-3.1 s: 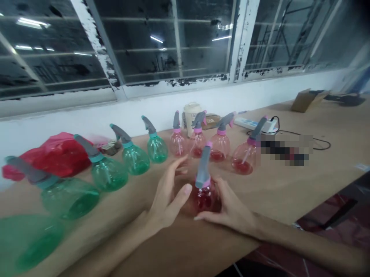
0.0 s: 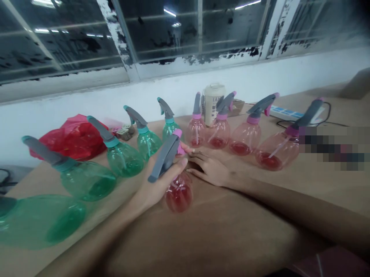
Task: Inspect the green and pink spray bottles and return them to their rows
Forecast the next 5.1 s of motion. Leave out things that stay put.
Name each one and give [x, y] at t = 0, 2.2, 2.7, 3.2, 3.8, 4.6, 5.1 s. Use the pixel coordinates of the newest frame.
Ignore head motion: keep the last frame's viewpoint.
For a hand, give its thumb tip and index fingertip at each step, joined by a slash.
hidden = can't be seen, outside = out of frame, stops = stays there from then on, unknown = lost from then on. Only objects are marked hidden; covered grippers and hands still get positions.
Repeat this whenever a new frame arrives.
pink spray bottle: [176, 183] [175, 192] [175, 193] [174, 194] [167, 183] [177, 199] [177, 202]
left hand: [187, 157]/[191, 151] [193, 165]/[197, 160] unknown

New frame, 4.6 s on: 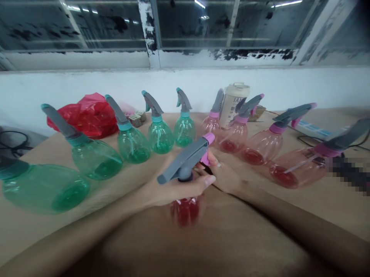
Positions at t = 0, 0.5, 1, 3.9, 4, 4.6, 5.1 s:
pink spray bottle: [186, 196] [186, 200] [187, 197] [335, 201] stops
green spray bottle: [39, 186] [39, 186] [39, 186] hidden [54, 240] [210, 195] [191, 176]
left hand: [214, 178]/[216, 172] [215, 181]/[206, 182] [219, 189]/[221, 178] unknown

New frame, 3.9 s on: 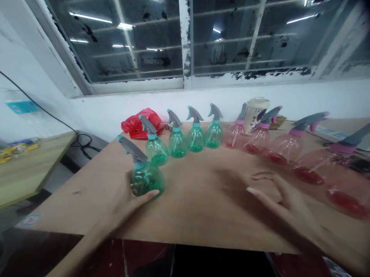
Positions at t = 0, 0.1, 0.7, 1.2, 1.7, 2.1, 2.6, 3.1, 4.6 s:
green spray bottle: hidden [163, 176] [244, 167] [230, 155] [232, 154] [231, 154] [232, 155] [232, 152] [235, 155]
right hand: [252, 191]/[254, 180] [234, 194]/[233, 175] [235, 148]/[230, 140] [219, 142]/[216, 137] [223, 139]/[218, 134] [222, 140]/[217, 134] [223, 139]/[218, 133] [224, 139]/[218, 131] [227, 136]/[225, 142]

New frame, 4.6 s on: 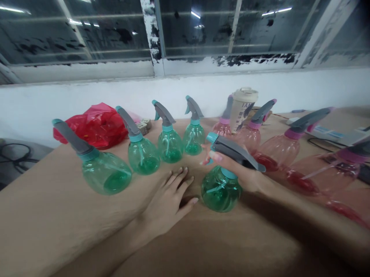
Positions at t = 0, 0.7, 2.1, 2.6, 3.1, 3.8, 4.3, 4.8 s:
green spray bottle: [223, 183] [221, 182] [224, 183] [222, 182] [222, 182] [223, 184] [221, 183] [177, 218]
left hand: [196, 201]/[193, 178] [196, 201]/[193, 179] [196, 201]/[193, 178] [196, 201]/[192, 178] [196, 200]/[193, 177] [196, 200]/[192, 178] [199, 209]/[193, 175] [186, 245]/[167, 184]
right hand: [210, 156]/[208, 164] [208, 161]/[202, 154] [207, 158]/[206, 161] [207, 164]/[201, 155] [205, 163]/[196, 149] [206, 160]/[205, 163] [207, 163]/[200, 156] [139, 210]/[139, 186]

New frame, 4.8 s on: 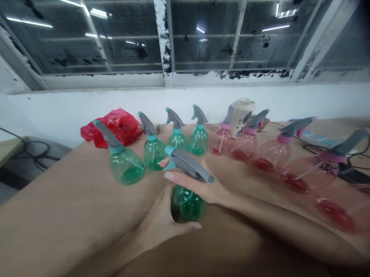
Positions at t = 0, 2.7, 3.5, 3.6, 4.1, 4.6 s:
green spray bottle: [188, 195] [83, 203] stops
green spray bottle: [124, 162] [209, 187] [222, 179] [222, 178] [227, 180] [225, 177]
left hand: [192, 223]/[177, 174] [177, 194]/[176, 188] [199, 192]/[202, 180] stops
right hand: [165, 180]/[162, 168] [206, 169]/[196, 157] [215, 165]/[202, 151] [215, 167]/[202, 150] [213, 162]/[214, 162] [215, 161]/[207, 148]

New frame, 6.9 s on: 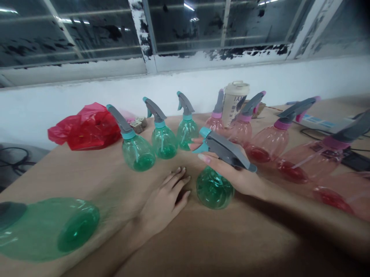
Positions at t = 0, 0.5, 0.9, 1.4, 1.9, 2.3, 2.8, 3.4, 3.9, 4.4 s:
green spray bottle: [216, 180] [219, 183] [217, 183] [219, 183] [217, 184] [217, 184] [212, 183] [113, 195] [77, 191] [84, 188]
right hand: [201, 159]/[195, 148] [202, 161]/[200, 161] [200, 164]/[195, 149] [204, 160]/[200, 164] [204, 163]/[194, 154] [202, 165]/[192, 153] [195, 166]/[187, 149] [70, 178]/[82, 166] [21, 168]/[58, 166] [45, 189]/[59, 146]

